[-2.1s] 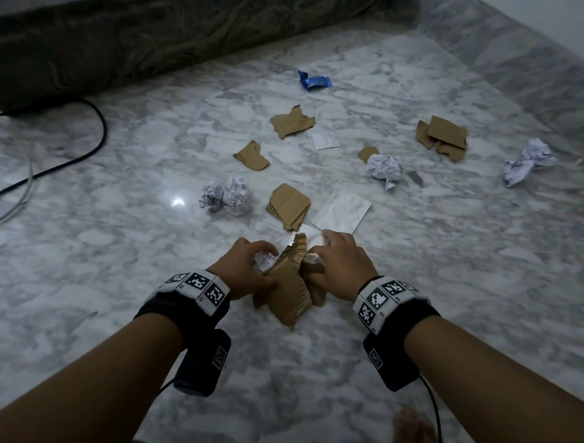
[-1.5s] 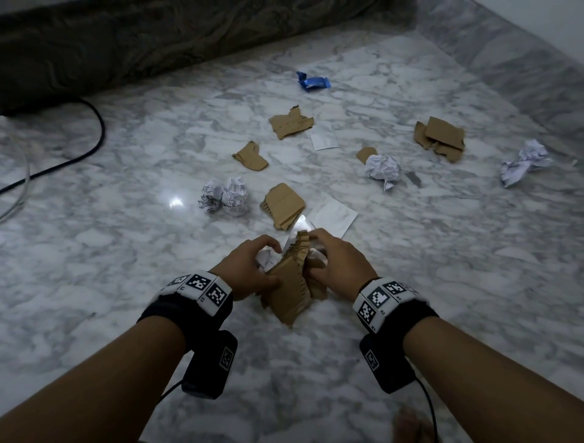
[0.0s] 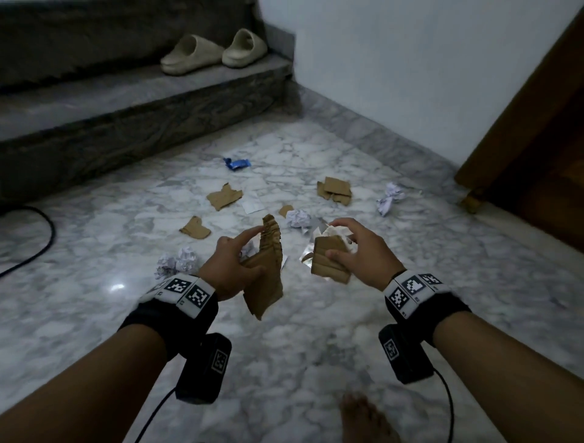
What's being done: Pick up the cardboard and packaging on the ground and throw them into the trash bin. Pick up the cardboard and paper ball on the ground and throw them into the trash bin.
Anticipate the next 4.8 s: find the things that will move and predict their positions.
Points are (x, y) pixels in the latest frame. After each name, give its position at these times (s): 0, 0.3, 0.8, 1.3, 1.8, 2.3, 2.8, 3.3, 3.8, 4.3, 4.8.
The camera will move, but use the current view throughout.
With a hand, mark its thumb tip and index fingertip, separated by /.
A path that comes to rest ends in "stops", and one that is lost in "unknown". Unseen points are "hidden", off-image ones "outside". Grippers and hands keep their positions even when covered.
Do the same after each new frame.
large torn cardboard with paper scrap: (265, 269) (344, 211) hidden hidden hidden hidden hidden hidden hidden hidden hidden
cardboard piece with foil wrapper: (329, 256) (462, 215) hidden hidden hidden hidden hidden hidden hidden hidden hidden
left hand: (268, 268)/(264, 225) (344, 194)/(354, 150) unknown
right hand: (325, 253)/(326, 227) (453, 210)/(458, 169) unknown

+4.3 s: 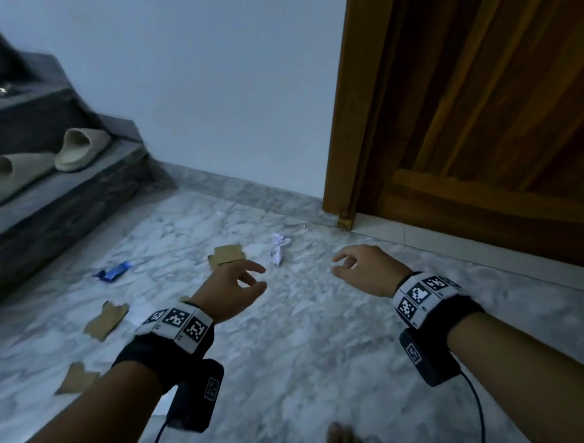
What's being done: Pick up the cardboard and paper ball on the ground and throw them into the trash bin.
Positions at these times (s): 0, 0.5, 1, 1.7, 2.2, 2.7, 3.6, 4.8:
stack of cardboard pieces: (227, 256) (227, 256) (231, 255) (233, 258) (238, 257) (245, 264) (250, 269) (290, 198)
twisted crumpled white paper: (278, 248) (278, 248) (278, 248) (273, 247) (271, 256) (266, 255) (267, 257) (332, 198)
left hand: (270, 283)/(270, 273) (242, 234)/(238, 230) (235, 260)/(219, 249) (235, 259)/(215, 249) (230, 253)/(225, 254) (237, 262)/(231, 264) (248, 269)/(242, 254) (281, 198)/(289, 176)
right hand: (330, 268)/(334, 263) (294, 232)/(297, 231) (271, 240)/(278, 228) (268, 240)/(282, 245) (264, 262)/(267, 255) (260, 267)/(269, 247) (262, 268)/(269, 253) (321, 212)/(331, 188)

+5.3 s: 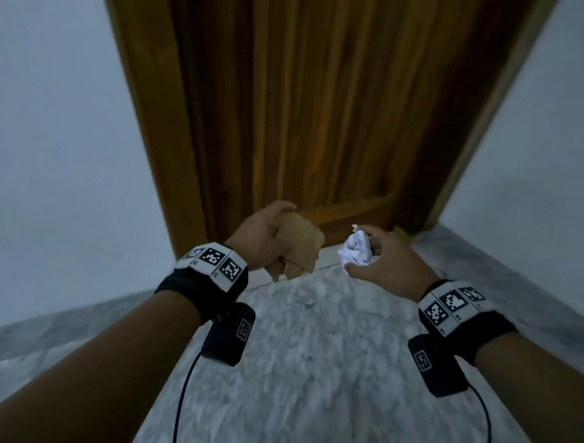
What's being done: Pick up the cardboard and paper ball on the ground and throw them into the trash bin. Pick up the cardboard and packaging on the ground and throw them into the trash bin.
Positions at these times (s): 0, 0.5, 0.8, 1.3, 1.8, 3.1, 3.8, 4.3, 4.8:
stack of cardboard pieces: (297, 244) outside outside outside outside hidden hidden hidden hidden
twisted crumpled white paper: (356, 248) outside outside outside hidden hidden hidden hidden hidden
left hand: (287, 245)/(294, 207) outside outside outside outside outside outside outside outside
right hand: (339, 268)/(347, 231) outside outside outside outside outside/(307, 439) outside outside outside

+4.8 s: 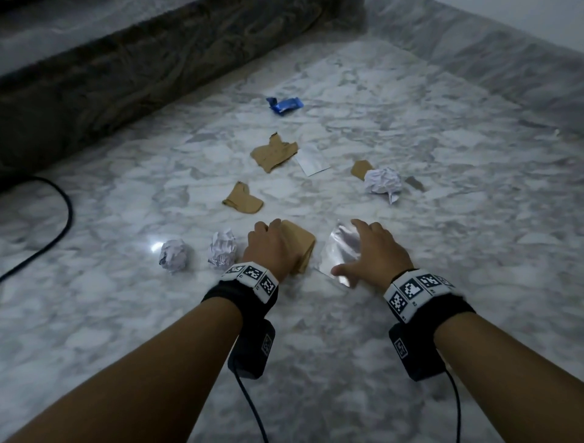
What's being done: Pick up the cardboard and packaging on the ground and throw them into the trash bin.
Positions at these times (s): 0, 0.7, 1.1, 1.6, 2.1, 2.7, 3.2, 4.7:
folded cardboard piece: (297, 244) (296, 243) (224, 243) (179, 263) (179, 255) (179, 255) (211, 234) (249, 197)
large silver foil pouch: (340, 253) (339, 249) (291, 223) (228, 265) (217, 269) (209, 275) (258, 233) (302, 222)
crumpled paper ball: (174, 255) (174, 255) hidden hidden hidden hidden hidden (250, 158)
crumpled paper ball: (224, 249) (224, 249) (225, 247) (227, 243) (229, 241) (218, 249) (272, 210) (320, 199)
boot-shaped cardboard scrap: (242, 199) (242, 199) (242, 199) (242, 199) (242, 199) (242, 199) (242, 199) (236, 178)
left hand: (295, 250)/(278, 225) (294, 243)/(287, 235) (227, 235)/(218, 241) (181, 263)/(172, 255) (192, 260)/(171, 234) (191, 260)/(180, 242) (218, 241)/(206, 221) (258, 205)/(247, 199)
right hand: (333, 269)/(352, 222) (350, 238)/(350, 235) (301, 211)/(306, 219) (222, 255)/(226, 248) (215, 267)/(215, 235) (211, 269)/(206, 242) (259, 229)/(262, 203) (309, 216)/(309, 205)

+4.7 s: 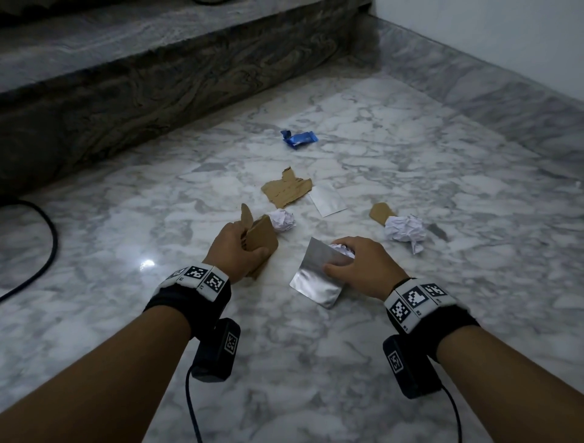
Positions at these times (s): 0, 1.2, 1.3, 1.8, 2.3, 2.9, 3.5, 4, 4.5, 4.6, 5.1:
folded cardboard piece: (261, 241) (312, 243) (312, 241) (312, 242) (317, 239) (328, 231) (540, 91) hidden hidden hidden hidden
large silver foil pouch: (319, 272) (369, 266) (370, 266) (387, 254) (377, 247) (387, 237) outside hidden hidden hidden hidden
crumpled paper ball: (342, 250) (395, 250) (397, 250) (416, 238) (401, 223) (414, 221) outside hidden hidden hidden hidden
left hand: (269, 249)/(256, 240) (315, 246)/(309, 235) (316, 244)/(312, 235) (317, 246)/(318, 214) (323, 241)/(324, 207) (333, 234)/(336, 204) (546, 101)/outside unknown
right hand: (327, 266)/(326, 252) (376, 265)/(374, 252) (377, 264)/(376, 249) (393, 253)/(403, 223) (382, 242)/(390, 223) (389, 236)/(392, 214) outside unknown

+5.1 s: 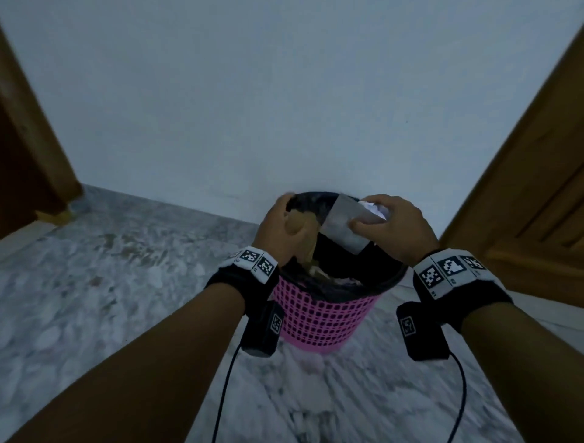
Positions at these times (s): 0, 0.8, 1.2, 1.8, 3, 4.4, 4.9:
left hand: (309, 227)/(294, 192) (220, 249)/(216, 227) outside unknown
right hand: (351, 223)/(353, 208) (250, 232)/(252, 222) outside unknown

